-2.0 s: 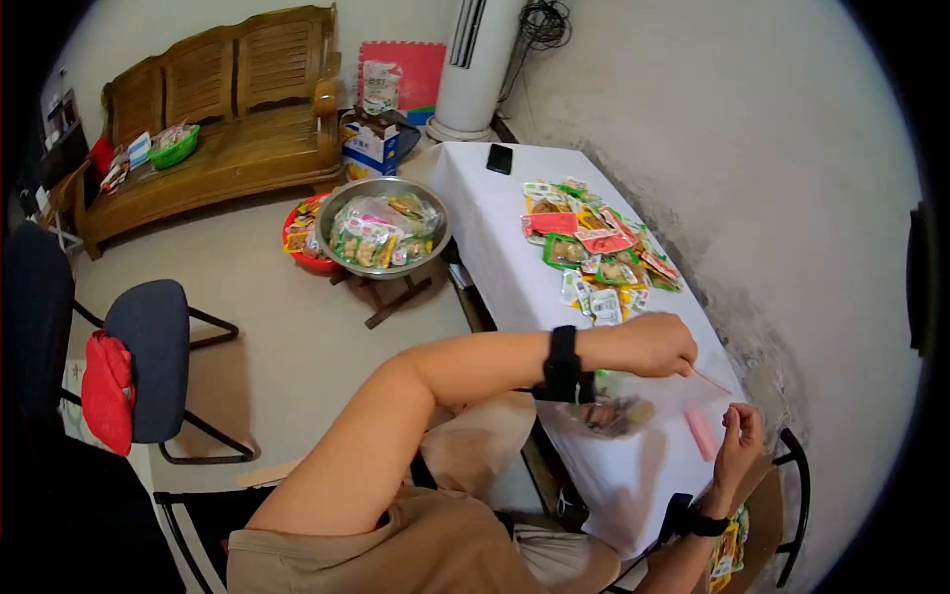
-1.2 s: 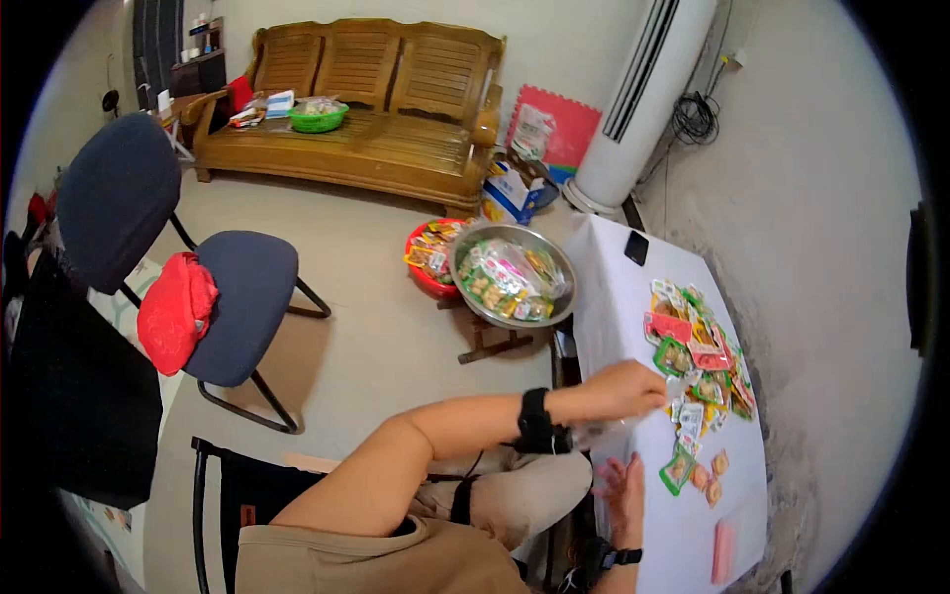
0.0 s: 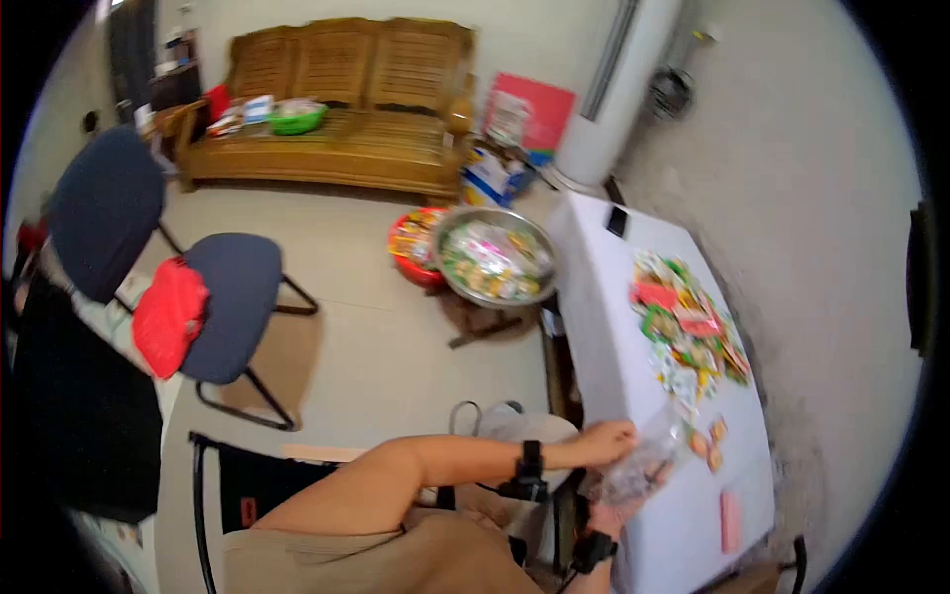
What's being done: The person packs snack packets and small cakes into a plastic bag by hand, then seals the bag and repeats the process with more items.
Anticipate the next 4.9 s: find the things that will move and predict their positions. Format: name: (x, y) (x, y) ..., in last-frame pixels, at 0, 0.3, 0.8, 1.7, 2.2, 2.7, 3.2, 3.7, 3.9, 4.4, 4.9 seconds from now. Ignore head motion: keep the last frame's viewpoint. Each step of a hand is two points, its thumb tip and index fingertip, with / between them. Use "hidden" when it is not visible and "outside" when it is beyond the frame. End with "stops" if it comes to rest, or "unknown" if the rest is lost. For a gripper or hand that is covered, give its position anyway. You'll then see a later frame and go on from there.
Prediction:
clear zip bag of snacks: (638, 468) (637, 484) (643, 504) outside hidden hidden hidden hidden hidden hidden hidden
left hand: (633, 439)/(630, 437) (634, 455)/(629, 450) (674, 466)/(677, 473) outside outside (656, 569)/(652, 571) (676, 497)/(676, 493) (668, 457)/(686, 433) (668, 459)/(684, 437) unknown
right hand: (663, 473)/(657, 448) (668, 494)/(659, 467) (665, 508)/(649, 480) outside unknown

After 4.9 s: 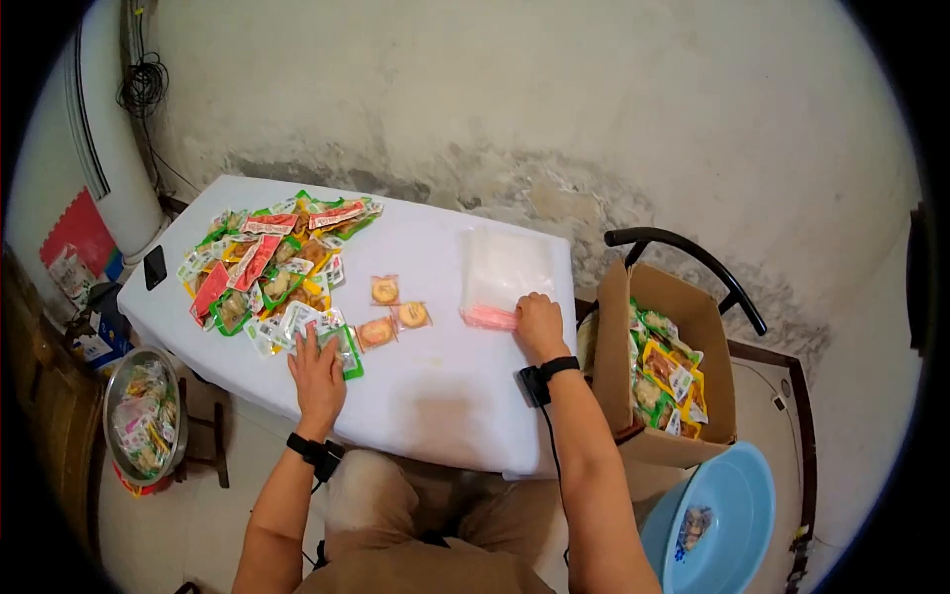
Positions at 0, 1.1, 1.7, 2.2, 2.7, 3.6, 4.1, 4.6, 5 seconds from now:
clear zip bag with pink seal: (508, 278) (507, 279) (511, 279) (466, 351) (488, 362) (453, 374) stops
green-edged snack packet: (344, 350) (347, 352) (337, 356) (337, 356) (337, 356) (337, 356) (337, 356) (338, 426) (422, 435)
small wrapped round cake: (384, 290) (384, 290) (403, 276) stops
small wrapped round cake: (413, 315) (413, 315) (441, 308) stops
left hand: (335, 362)/(334, 338) (348, 362)/(344, 333) (413, 312)/(417, 284) (448, 352)/(445, 356) (440, 391)/(436, 383) (338, 345)/(336, 323) (345, 331)/(340, 319) (311, 408)/(310, 405) (390, 433)/(394, 429)
right hand: (519, 310)/(520, 310) (526, 298)/(527, 299) (521, 308)/(526, 308) (473, 361)/(478, 362) (518, 385)/(518, 383) (473, 415)/(474, 407) (471, 422)/(468, 409) (465, 419)/(463, 405) (463, 414)/(460, 399)

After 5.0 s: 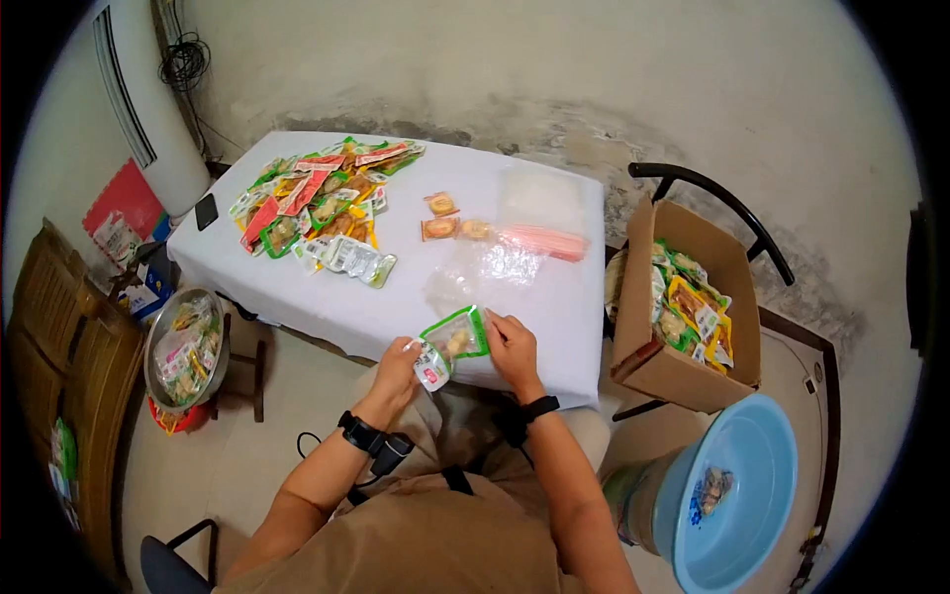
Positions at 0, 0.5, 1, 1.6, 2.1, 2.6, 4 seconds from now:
clear zip bag with pink seal: (479, 285) (479, 278) (484, 286) (520, 304) (464, 292) (470, 288) (472, 290)
green-edged snack packet: (450, 345) (450, 321) (494, 301) (544, 309) (485, 283) (501, 280) (501, 280)
silver-white sausage packet: (361, 261) (361, 261) (361, 261) (361, 261) (361, 261) (361, 261) (418, 359)
left hand: (419, 339)/(424, 337) (423, 313)/(434, 302) (468, 301)/(475, 286) (517, 288)/(528, 286) (463, 284)/(469, 273) (479, 301)/(480, 280) (378, 382)/(396, 369)
right hand: (489, 321)/(487, 308) (488, 324)/(484, 309) (486, 326)/(482, 313) (482, 333)/(477, 325) (478, 332)/(478, 313) (484, 329)/(482, 322) (482, 329)/(485, 331)

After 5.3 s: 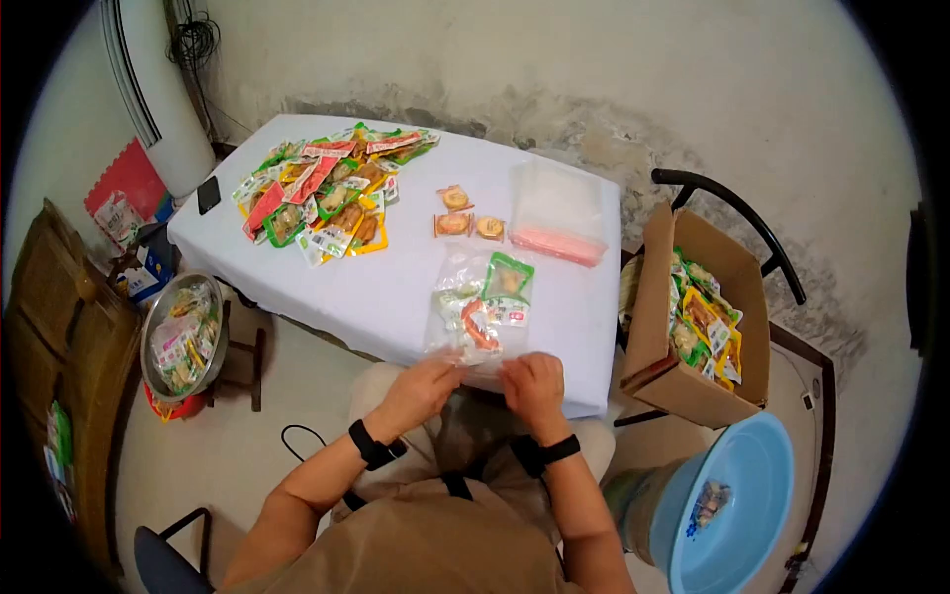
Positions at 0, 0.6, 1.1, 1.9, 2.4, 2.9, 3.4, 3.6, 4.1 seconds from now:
clear zip bag with pink seal: (481, 309) (478, 307) (472, 299) (470, 306) (470, 306) (478, 304) (478, 302) (476, 302) (463, 300)
silver-white sausage packet: (469, 322) (463, 314) (455, 288) (461, 284) (461, 284) (461, 284) (461, 284) (461, 284) (453, 271)
yellow-edged snack packet: (337, 232) (337, 232) (337, 232) (343, 226) (344, 219) (454, 339) (483, 406) (477, 376) (455, 328)
left hand: (450, 380)/(460, 367) (440, 366)/(442, 351) (437, 359)/(439, 349) (346, 252)/(333, 226) (344, 238)/(328, 230) (447, 382)/(457, 352) (449, 338)/(449, 321) stops
right hand: (501, 369)/(501, 356) (466, 357)/(462, 353) (467, 329)/(467, 332) (456, 365)/(459, 365) (448, 381)/(452, 381) (445, 375)/(453, 344) (496, 411)/(490, 404) (486, 378)/(483, 372) (464, 349)/(463, 333)

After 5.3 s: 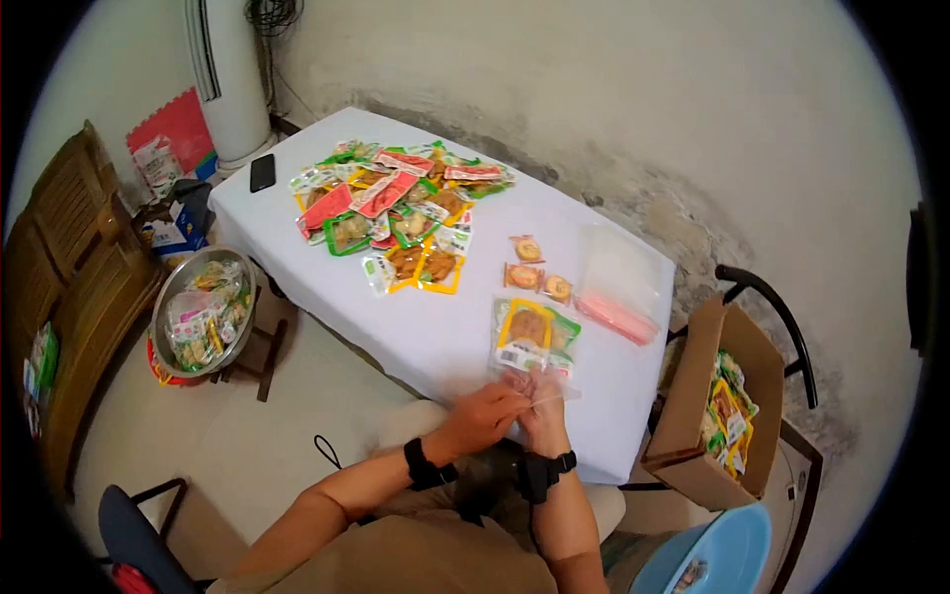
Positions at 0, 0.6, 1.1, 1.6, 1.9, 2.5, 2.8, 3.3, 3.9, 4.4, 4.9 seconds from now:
red snack packet: (384, 193) (384, 193) (384, 193) (389, 184) (427, 244) (582, 463) (538, 452) (548, 371) (554, 335) stops
green-edged snack packet: (414, 223) (414, 223) (414, 223) (414, 223) (414, 223) (414, 223) (414, 223) (414, 223) (414, 223) (414, 223) (451, 241)
left hand: (515, 406)/(525, 399) (498, 391)/(503, 381) (398, 265)/(393, 245) (382, 211)/(381, 191) (425, 277)/(433, 243) (520, 420)/(537, 400) (524, 398)/(536, 389) (528, 409)/(543, 397) (531, 411)/(547, 400) (421, 243)/(424, 226) (418, 245)/(427, 235)
right hand: (535, 360)/(527, 356) (540, 382)/(536, 366) (518, 416)/(519, 402) (511, 426)/(514, 420) (515, 431)/(520, 414) (601, 470)/(594, 458) (548, 456)/(534, 455) (548, 407)/(542, 400) (570, 382)/(568, 359) (586, 409)/(575, 390) (585, 422)/(591, 402)

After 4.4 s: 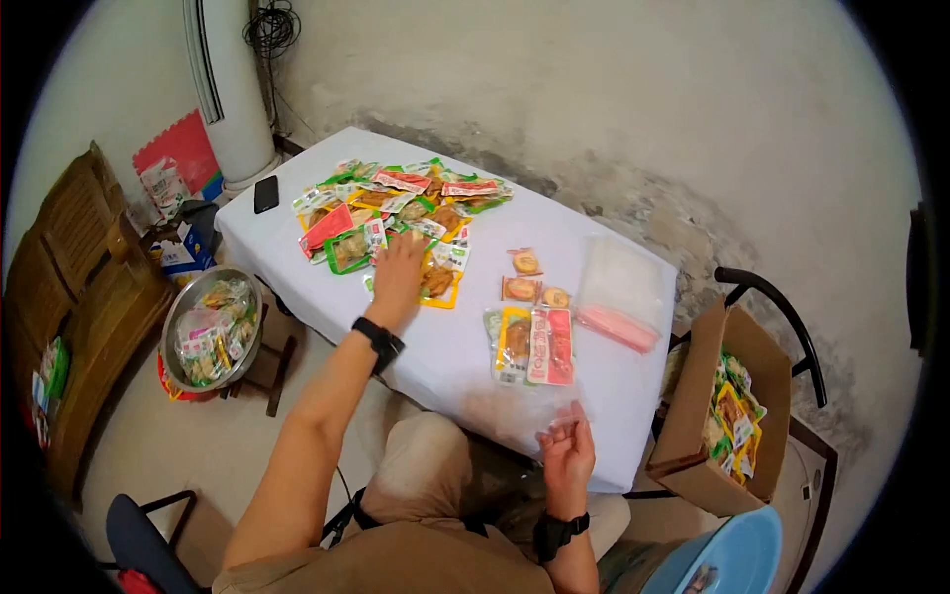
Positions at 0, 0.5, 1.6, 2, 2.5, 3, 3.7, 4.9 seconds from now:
clear zip bag with pink seal: (531, 364) (531, 364) (537, 365) (533, 360) (532, 362) (531, 364) (559, 374) (553, 387)
silver-white sausage packet: hidden hidden hidden hidden hidden hidden (527, 411) (497, 422)
red snack packet: (551, 346) (551, 346) (551, 346) (558, 338) (558, 340) (562, 350) (583, 379) (570, 390)
green-edged snack packet: (420, 232) (444, 256) (547, 402) (527, 350) (525, 343) (530, 345) hidden hidden
left hand: (418, 260)/(419, 243) (412, 262)/(421, 252) (515, 410)/(524, 404) (512, 416)/(522, 408) (507, 422)/(519, 410) (489, 414)/(515, 399) (532, 309)/(534, 301) (537, 354)/(533, 349)
right hand: (584, 419)/(574, 400) (581, 431)/(587, 411) (557, 416)/(550, 412) (546, 371)/(534, 377) (532, 392)/(525, 385) (581, 415)/(579, 400) (637, 342)/(637, 344) (618, 360)/(619, 358)

